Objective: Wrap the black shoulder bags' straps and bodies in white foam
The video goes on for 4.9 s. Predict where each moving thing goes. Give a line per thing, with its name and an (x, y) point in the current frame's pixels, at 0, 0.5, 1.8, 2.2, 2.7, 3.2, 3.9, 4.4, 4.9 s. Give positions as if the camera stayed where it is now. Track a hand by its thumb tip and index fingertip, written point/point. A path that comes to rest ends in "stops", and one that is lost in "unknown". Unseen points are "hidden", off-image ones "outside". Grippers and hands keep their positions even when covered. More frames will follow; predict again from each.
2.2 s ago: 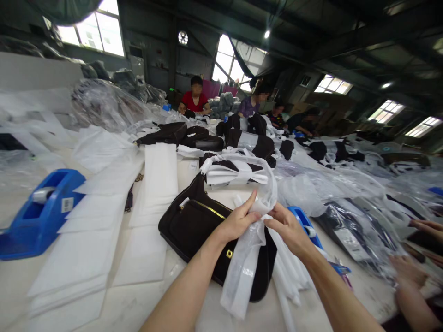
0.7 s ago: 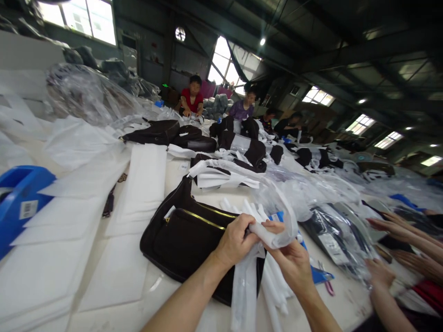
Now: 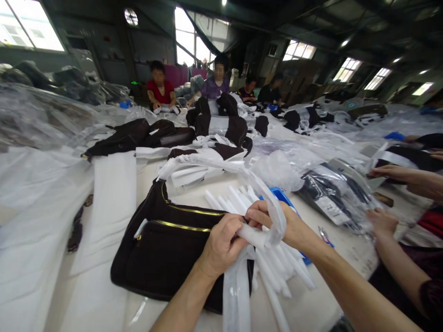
black shoulder bag with wrapped strap: (176, 251) (177, 250) (176, 253) (174, 251) (174, 252) (173, 253) (172, 262) (175, 260) (192, 257)
left hand: (248, 236)/(247, 231) (249, 237)/(249, 232) (240, 233)/(234, 229) (246, 233)/(229, 226) (246, 235)/(234, 229) (247, 233)/(233, 225) (230, 216)/(223, 199) (227, 218)/(220, 198) (158, 205)/(157, 191)
right hand: (246, 212)/(247, 223) (237, 222)/(241, 228) (230, 211)/(237, 217) (226, 216)/(230, 214) (213, 206)/(221, 208) (253, 233)/(243, 215) (236, 202)/(224, 190) (230, 207)/(229, 196) (249, 202)/(249, 186)

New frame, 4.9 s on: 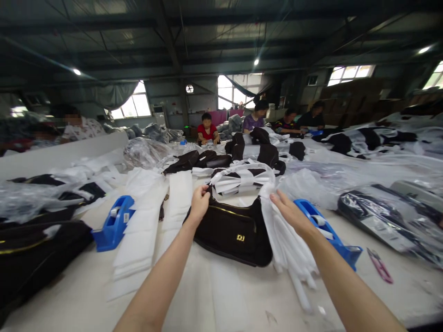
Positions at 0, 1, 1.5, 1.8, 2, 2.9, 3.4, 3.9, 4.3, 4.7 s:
black shoulder bag with wrapped strap: (230, 231) (225, 230) (223, 231) (225, 229) (225, 229) (229, 241) (233, 247) (272, 248) (283, 223) (253, 181)
left hand: (210, 194)/(209, 188) (201, 184)/(199, 189) (204, 184)/(203, 189) (208, 197)/(205, 190) (205, 204)/(203, 202) (189, 216)/(191, 211) (190, 227)/(194, 224) (196, 227)/(201, 216) (205, 221)/(217, 216) (218, 267)/(219, 246)
right hand: (269, 195)/(273, 190) (257, 222)/(264, 206) (259, 244)/(268, 218) (264, 266)/(267, 226) (275, 256)/(261, 233) (280, 267)/(293, 251) (269, 267)/(248, 257) unknown

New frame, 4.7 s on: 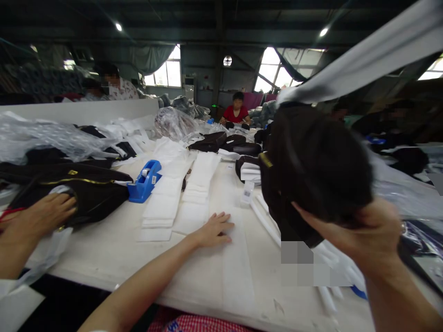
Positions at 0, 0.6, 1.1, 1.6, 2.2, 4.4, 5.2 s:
black shoulder bag with wrapped strap: (315, 175) (237, 231) (240, 229) (239, 223) (242, 220) hidden hidden
white foam sheet: (203, 172) (203, 172) (203, 172) (203, 172) (203, 172) (200, 171) (280, 246)
left hand: (233, 245)/(235, 228) (199, 205)/(208, 212) (202, 217)/(204, 207) (207, 211)/(207, 200) (227, 236)/(235, 226) unknown
right hand: (312, 212)/(326, 212) (253, 242)/(252, 219) (268, 213)/(266, 215) (267, 215)/(273, 218) (266, 241)/(258, 233) (208, 166)/(211, 167) (308, 227)/(306, 232)

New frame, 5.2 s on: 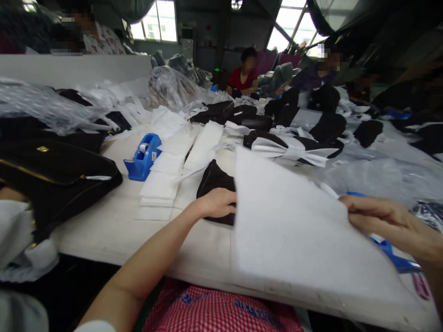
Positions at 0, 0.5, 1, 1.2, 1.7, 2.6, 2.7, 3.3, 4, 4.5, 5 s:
black shoulder bag with wrapped strap: hidden (261, 194) (246, 191) (245, 187) (250, 188) (255, 193) (253, 193) (251, 192) (251, 198) (251, 196) (246, 194)
white foam sheet: (298, 231) (252, 227) (253, 224) (258, 223) (257, 221) (255, 228) stops
white foam tube: hidden hidden hidden hidden (347, 206) (271, 222) (268, 225) (265, 215) hidden hidden hidden
right hand: (338, 214)/(332, 218) (288, 223)/(280, 220) (276, 216)/(274, 212) (300, 204)/(291, 205) (327, 211)/(322, 204) (268, 224)/(264, 223) (266, 223)/(264, 224) (276, 219)/(271, 215) (275, 226)/(269, 225) (277, 227)/(269, 226) (242, 152)/(236, 152)

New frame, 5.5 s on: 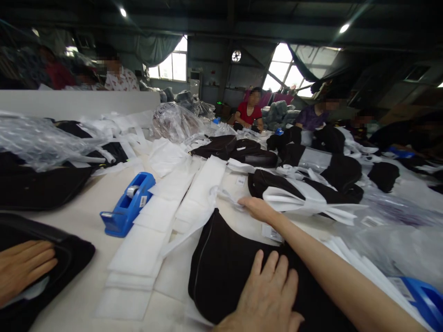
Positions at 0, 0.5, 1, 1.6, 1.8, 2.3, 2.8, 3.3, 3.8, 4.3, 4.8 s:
black shoulder bag with wrapped strap: (256, 275) (262, 278) (266, 279) (265, 277) (264, 275) (263, 276) (265, 276) (265, 278) (264, 273) (271, 276) (269, 272)
long white foam strip: hidden hidden hidden hidden hidden (248, 220) (248, 209) (272, 243) (274, 268) (275, 268) (272, 265)
left hand: (307, 323)/(296, 271) (291, 306)/(264, 247) (297, 310)/(267, 254) (296, 309)/(265, 250) (299, 310)/(263, 247) (300, 306)/(264, 252) (300, 304)/(264, 254) (289, 295)/(259, 232) (282, 278)/(265, 256) (288, 281)/(265, 256) (286, 284)/(266, 257)
right hand: (247, 206)/(240, 206) (262, 235)/(253, 239) (266, 243)/(248, 241) (253, 240)/(245, 243) (256, 243)/(247, 247) (256, 218)/(254, 219) (254, 222)/(252, 219) (278, 262)/(267, 256) outside outside outside

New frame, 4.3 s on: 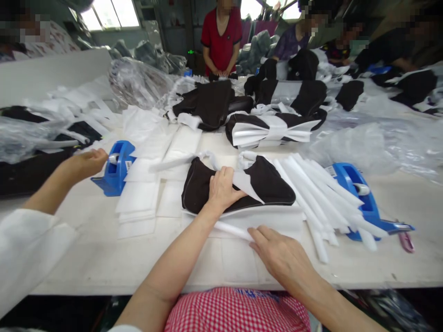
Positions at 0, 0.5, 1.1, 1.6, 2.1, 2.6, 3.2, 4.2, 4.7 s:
white foam tube: (246, 237) (234, 215) hidden hidden hidden hidden hidden hidden hidden
long white foam strip: (244, 184) (241, 183) (240, 192) (235, 193) (234, 193) (234, 194) (231, 195) stops
left hand: (248, 186)/(233, 177) (248, 188)/(234, 178) (232, 204)/(237, 196) (228, 209)/(227, 209) (221, 206)/(227, 207) (223, 208)/(228, 207) (224, 211)/(227, 211) (224, 208)/(231, 206) (222, 210)/(228, 203)
right hand: (254, 242)/(248, 237) (249, 216)/(249, 221) (248, 206)/(247, 207) (253, 209)/(245, 201) (254, 210)/(243, 207) (255, 210)/(248, 203) (250, 211)/(238, 205) (243, 225)/(242, 222) (249, 214)/(249, 211)

